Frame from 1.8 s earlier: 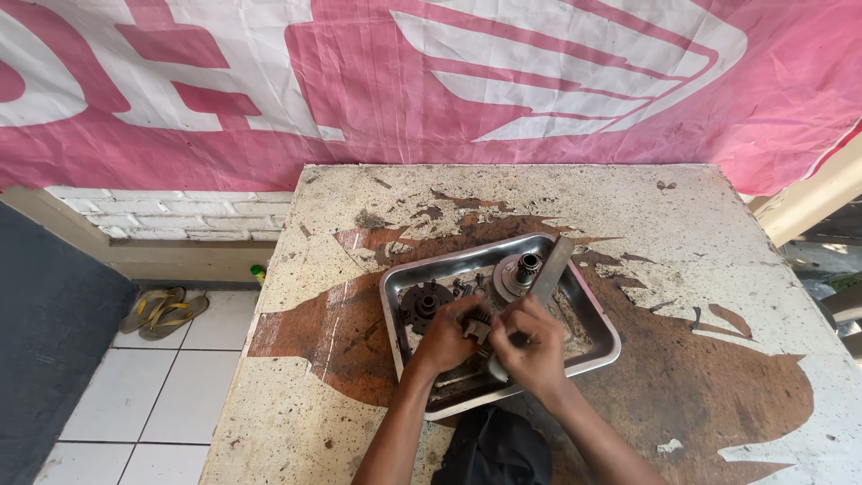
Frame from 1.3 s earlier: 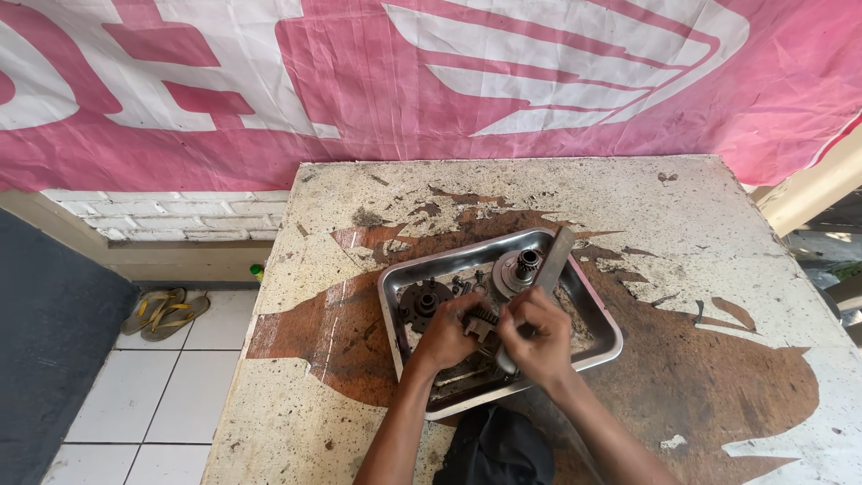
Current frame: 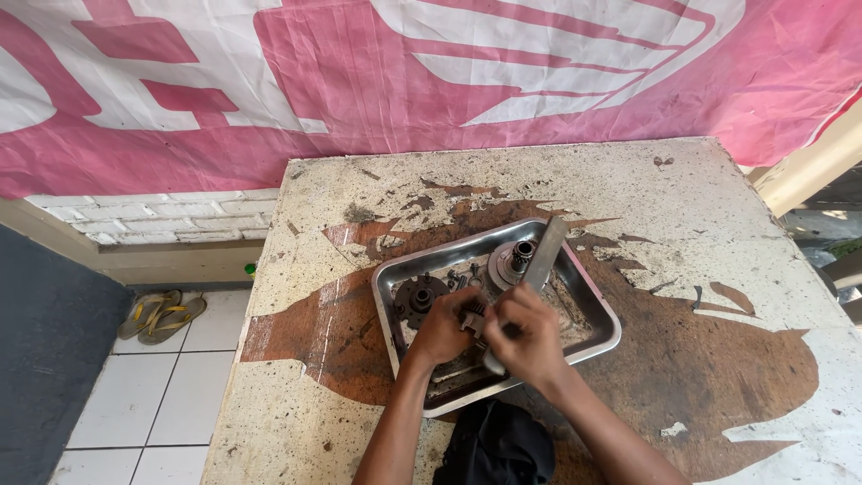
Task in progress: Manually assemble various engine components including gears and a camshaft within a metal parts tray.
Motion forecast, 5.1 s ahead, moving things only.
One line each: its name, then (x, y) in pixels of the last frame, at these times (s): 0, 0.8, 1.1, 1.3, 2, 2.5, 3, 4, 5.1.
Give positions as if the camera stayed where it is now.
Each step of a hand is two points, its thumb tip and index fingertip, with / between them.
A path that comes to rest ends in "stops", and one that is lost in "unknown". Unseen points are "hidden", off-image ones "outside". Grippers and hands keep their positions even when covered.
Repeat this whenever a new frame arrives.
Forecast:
flat metal file: (529, 291) (537, 287) (552, 284) (532, 298) (537, 295) (565, 281) (529, 301) (551, 290) (523, 300)
clutch basket with gear ring: (475, 323) (480, 326) (489, 328) (478, 326) (480, 328) (488, 335) (476, 325) (487, 334) (471, 322)
left hand: (479, 318)/(491, 305) (488, 317)/(497, 312) (491, 328)/(500, 303) (491, 324)/(499, 311) (480, 326)/(490, 307) (480, 327)/(487, 312) (482, 324)/(491, 309) (496, 338)/(495, 319) (488, 321)/(495, 309)
right hand: (486, 313)/(498, 333) (494, 306)/(507, 329) (518, 288)/(529, 315) (490, 316)/(496, 339) (494, 308)/(502, 331) (532, 280)/(535, 308) (487, 317)/(499, 340) (516, 296)/(518, 313) (475, 318)/(492, 341)

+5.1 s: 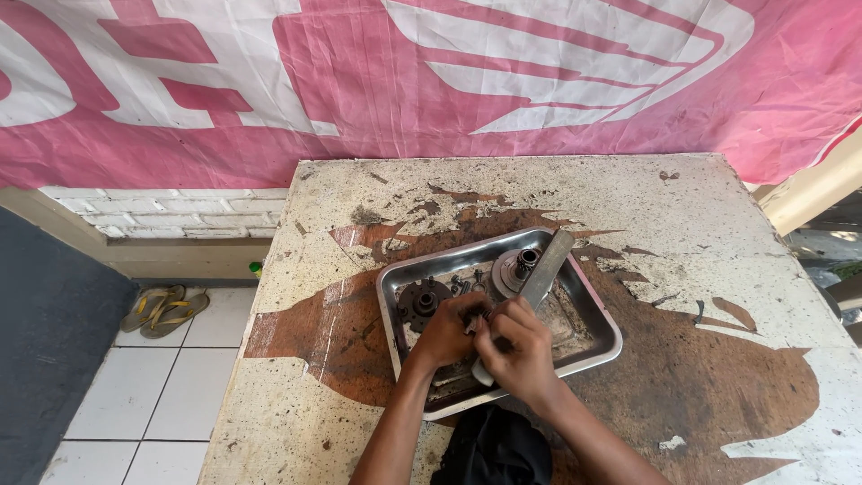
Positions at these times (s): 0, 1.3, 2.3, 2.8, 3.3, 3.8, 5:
flat metal file: (527, 303) (528, 304) (556, 288) (530, 306) (538, 306) (538, 301) (547, 293)
clutch basket with gear ring: (474, 325) (473, 326) (490, 339) (473, 327) (476, 327) (475, 325) (484, 329)
right hand: (479, 320)/(495, 344) (475, 325)/(491, 348) (519, 290)/(529, 313) (486, 322)/(496, 347) (493, 320)/(502, 344) (491, 320)/(502, 344) (508, 306)/(515, 329)

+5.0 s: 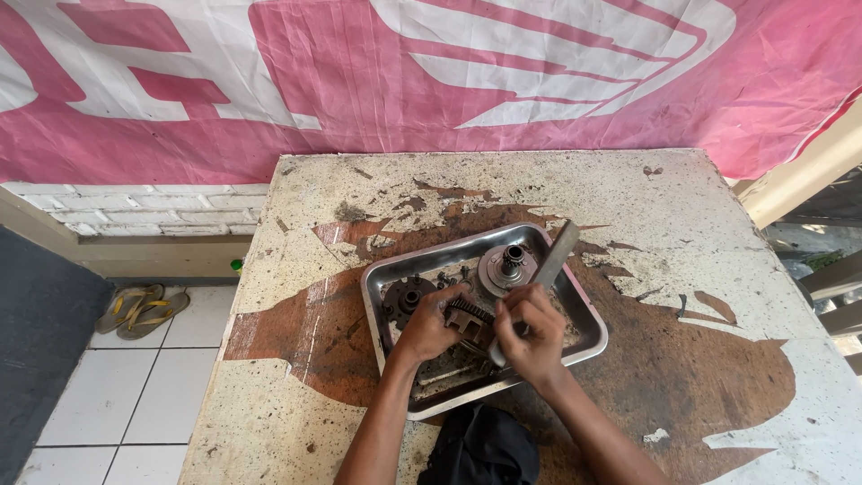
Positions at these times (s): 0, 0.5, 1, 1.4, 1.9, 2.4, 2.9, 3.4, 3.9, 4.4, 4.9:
flat metal file: (536, 290) (542, 286) (546, 289) (521, 301) (538, 295) (542, 289) (560, 278) (541, 290) (532, 292) (546, 280) (530, 287)
left hand: (464, 330)/(474, 308) (476, 324)/(477, 308) (477, 327)/(485, 303) (478, 323)/(488, 307) (487, 331)/(490, 307) (474, 331)/(482, 308) (466, 325)/(483, 300) (480, 325)/(483, 301) (477, 322)/(486, 305) (477, 320)/(486, 304) (483, 325)/(485, 304)
right hand: (497, 303)/(504, 327) (509, 290)/(518, 318) (511, 288)/(518, 315) (470, 319)/(485, 347) (497, 302)/(508, 323) (506, 294)/(516, 315) (520, 285)/(531, 307) (503, 296)/(514, 320) (493, 303)/(500, 325) (507, 286)/(518, 309) (491, 300)/(499, 320)

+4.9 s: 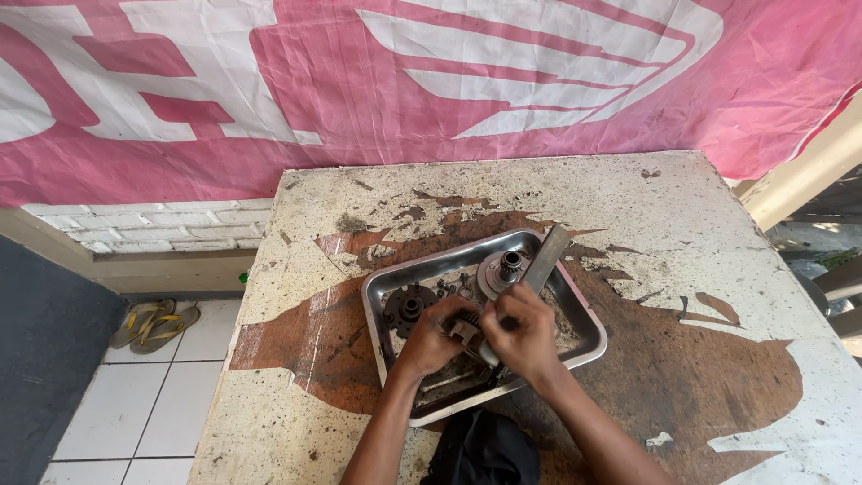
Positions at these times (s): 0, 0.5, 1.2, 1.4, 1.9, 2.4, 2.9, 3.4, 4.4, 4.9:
flat metal file: (527, 292) (513, 302) (514, 304) (533, 290) (513, 306) (515, 307) (537, 291) (537, 291) (506, 312) (524, 305)
right hand: (488, 305)/(496, 325) (471, 320)/(484, 342) (472, 320)/(486, 344) (496, 299)/(507, 320) (467, 332)/(472, 350) (471, 326)/(479, 348) (498, 296)/(507, 322) (494, 302)/(509, 325) (456, 346)/(462, 362) (479, 322)/(491, 343)

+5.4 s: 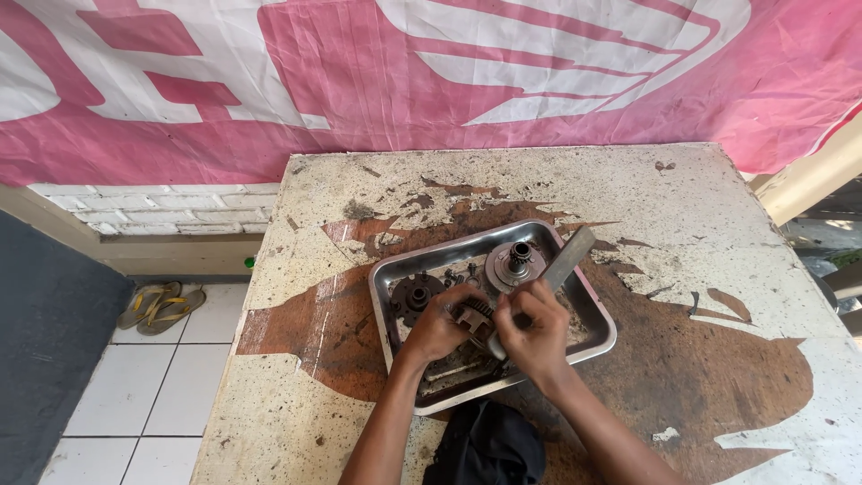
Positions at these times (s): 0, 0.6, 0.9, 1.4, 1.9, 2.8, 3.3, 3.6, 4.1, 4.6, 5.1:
flat metal file: (543, 288) (527, 298) (541, 288) (537, 287) (525, 296) (551, 291) (562, 288) (542, 300) (542, 300) (553, 289) (549, 287)
right hand: (500, 296)/(508, 320) (479, 312)/(490, 336) (503, 287)/(510, 313) (497, 293)/(506, 317) (482, 311)/(491, 334) (517, 286)/(527, 315) (532, 283)/(537, 310) (495, 312)/(506, 340) (499, 311)/(506, 334) (521, 286)/(530, 317) (518, 283)/(528, 313)

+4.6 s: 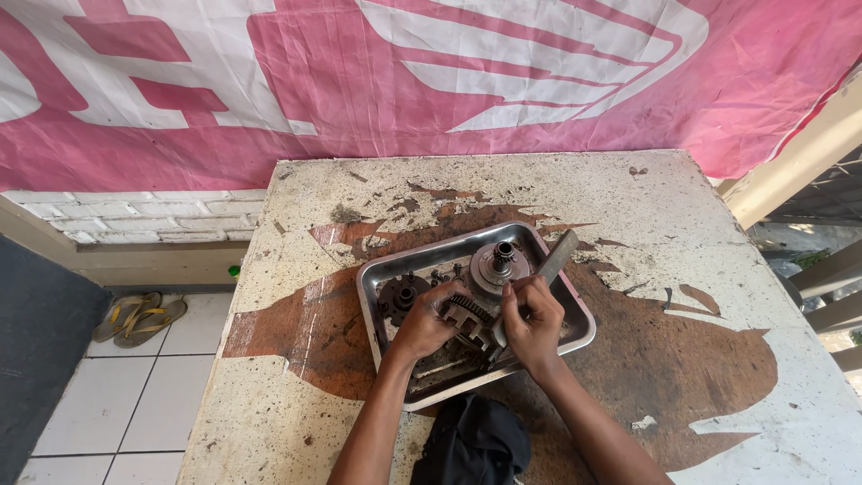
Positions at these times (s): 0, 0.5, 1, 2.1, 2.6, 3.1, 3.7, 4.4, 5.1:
right hand: (506, 284)/(515, 314) (503, 282)/(513, 311) (480, 295)/(484, 317) (494, 282)/(505, 307) (486, 291)/(496, 315) (498, 281)/(505, 304) (500, 278)/(509, 301) (512, 276)/(518, 297) (506, 283)/(514, 303)

